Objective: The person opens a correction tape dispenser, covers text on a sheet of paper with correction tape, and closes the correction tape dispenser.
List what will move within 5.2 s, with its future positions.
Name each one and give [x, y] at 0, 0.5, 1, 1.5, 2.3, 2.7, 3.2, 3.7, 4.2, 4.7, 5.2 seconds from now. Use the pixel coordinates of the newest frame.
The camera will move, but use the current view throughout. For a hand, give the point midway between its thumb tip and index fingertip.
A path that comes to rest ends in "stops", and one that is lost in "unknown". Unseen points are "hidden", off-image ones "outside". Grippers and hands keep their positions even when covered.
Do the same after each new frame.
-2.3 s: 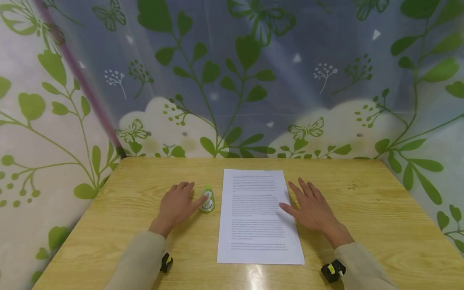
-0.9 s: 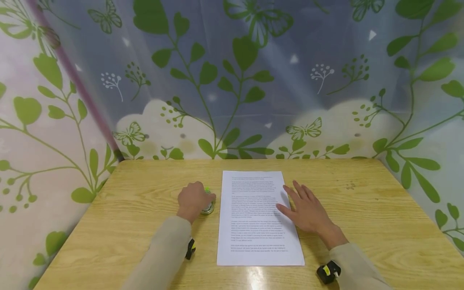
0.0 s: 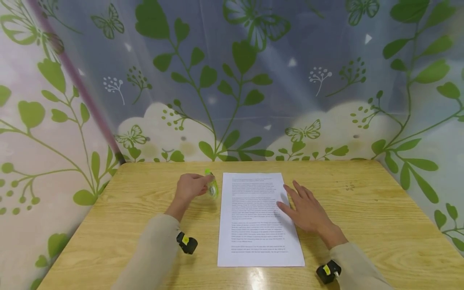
green correction tape dispenser: [212, 184] [219, 177] [231, 177] [244, 180] [259, 186] [260, 189] [263, 191] stops
left hand: [213, 178] [217, 169] [225, 171] [235, 176] [252, 181] [255, 184] [257, 186] [251, 183] [252, 187] [253, 192] [253, 193]
right hand: [279, 191] [281, 189] [282, 185] [280, 182] [270, 180] [266, 181] [266, 183] [270, 179] stops

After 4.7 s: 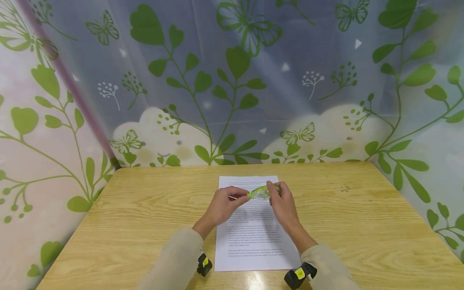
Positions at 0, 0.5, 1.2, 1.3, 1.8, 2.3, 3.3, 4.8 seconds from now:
left hand: [249, 194] [248, 195] [249, 203] [250, 204] [252, 205] [254, 204] [242, 196] [227, 209]

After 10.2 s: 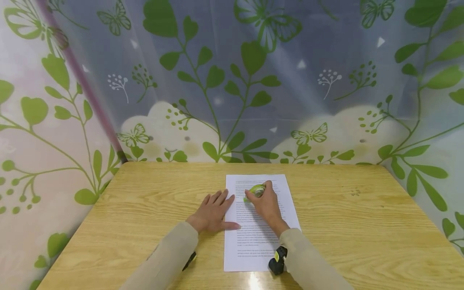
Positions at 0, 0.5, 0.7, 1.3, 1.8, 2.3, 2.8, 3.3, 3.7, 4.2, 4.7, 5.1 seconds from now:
green correction tape dispenser: [256, 192] [258, 191] [259, 192] [263, 191] [266, 191] [269, 191] [271, 191] [274, 192] [276, 192] [278, 191] stops
right hand: [252, 187] [254, 187] [255, 187] [259, 187] [261, 187] [263, 188] [265, 188] [268, 188] [270, 188] [272, 188] stops

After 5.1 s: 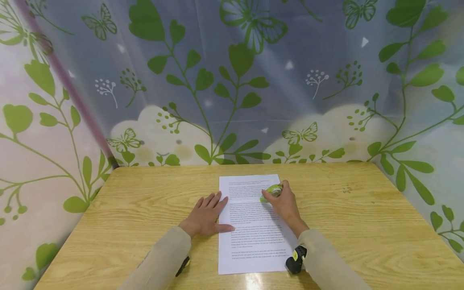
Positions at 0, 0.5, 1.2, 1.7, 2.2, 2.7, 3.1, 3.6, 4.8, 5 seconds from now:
green correction tape dispenser: [273, 192] [275, 191] [277, 191] [279, 191] [280, 191] [281, 192] [282, 191] [284, 192] [248, 193] [245, 194]
right hand: [268, 187] [269, 187] [271, 187] [272, 187] [273, 187] [275, 187] [276, 187] [277, 187] [245, 186] [241, 188]

